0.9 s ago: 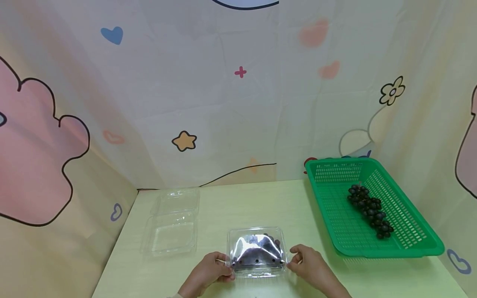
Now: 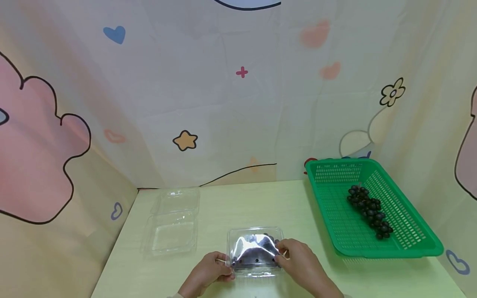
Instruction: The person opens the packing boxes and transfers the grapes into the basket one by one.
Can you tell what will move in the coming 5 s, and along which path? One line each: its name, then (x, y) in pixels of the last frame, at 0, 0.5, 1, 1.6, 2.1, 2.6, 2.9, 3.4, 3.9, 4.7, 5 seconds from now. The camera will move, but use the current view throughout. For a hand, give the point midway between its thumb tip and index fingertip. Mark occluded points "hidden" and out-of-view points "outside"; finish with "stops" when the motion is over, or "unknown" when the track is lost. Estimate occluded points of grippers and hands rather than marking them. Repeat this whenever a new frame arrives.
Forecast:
right hand: (276, 248) (259, 249) (245, 254) (234, 258) (233, 260) (229, 262) (230, 265) (234, 260) stops

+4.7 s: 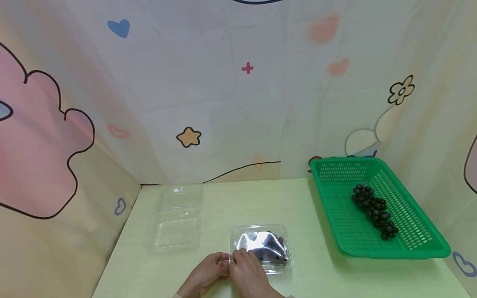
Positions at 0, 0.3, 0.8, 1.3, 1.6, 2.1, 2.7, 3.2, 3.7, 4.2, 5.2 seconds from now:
right hand: (238, 261) (239, 260) (236, 255) (236, 256) (236, 256) (237, 254) (243, 250) (251, 249) (252, 248) (256, 250) (267, 249)

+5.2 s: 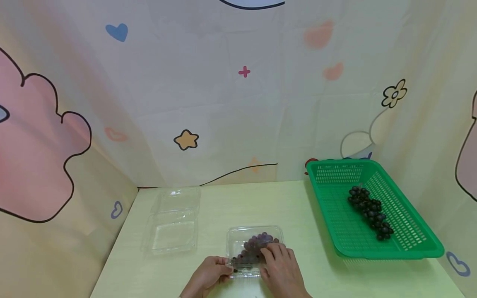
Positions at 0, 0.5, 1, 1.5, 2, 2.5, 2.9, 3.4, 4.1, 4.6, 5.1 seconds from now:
right hand: (264, 251) (270, 251) (273, 252) (273, 253) (275, 253) (276, 253) (277, 252) (280, 249) (282, 240) (283, 227) (282, 219)

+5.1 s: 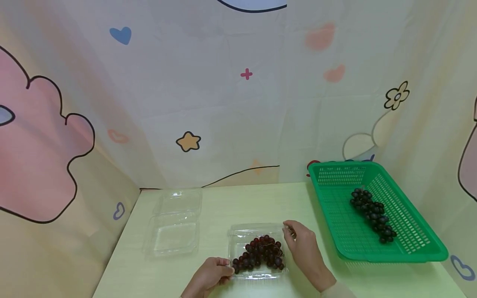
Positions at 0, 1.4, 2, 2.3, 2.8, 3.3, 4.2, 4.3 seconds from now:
clear plastic clamshell box: (257, 250) (257, 243) (257, 241) (256, 240) (256, 239) (257, 238) (257, 242) (257, 242)

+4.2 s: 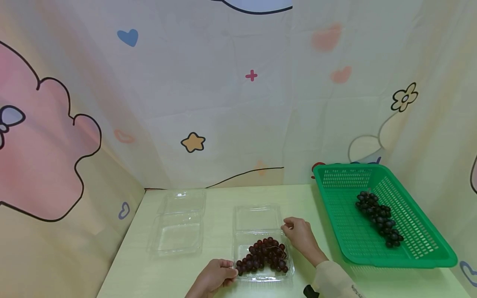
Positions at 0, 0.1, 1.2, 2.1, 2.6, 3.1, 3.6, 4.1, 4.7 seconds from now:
right hand: (283, 219) (283, 219) (283, 220) (282, 227) (282, 237) (281, 246) (283, 252) stops

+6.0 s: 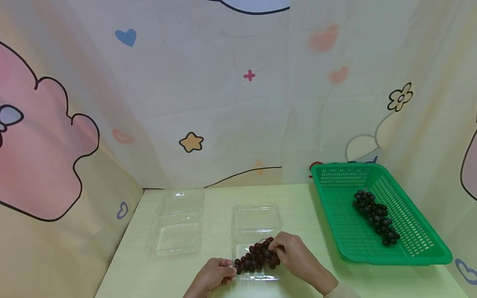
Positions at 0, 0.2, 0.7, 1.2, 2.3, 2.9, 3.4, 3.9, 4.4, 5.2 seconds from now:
bunch of dark red grapes: (259, 255) (260, 256) (262, 255) (265, 253) (279, 234) (292, 228) (313, 221) (342, 216) (375, 211) (391, 223)
right hand: (273, 243) (272, 242) (268, 238) (268, 234) (279, 215) (294, 207) (317, 199) (347, 194) (383, 188) (401, 199)

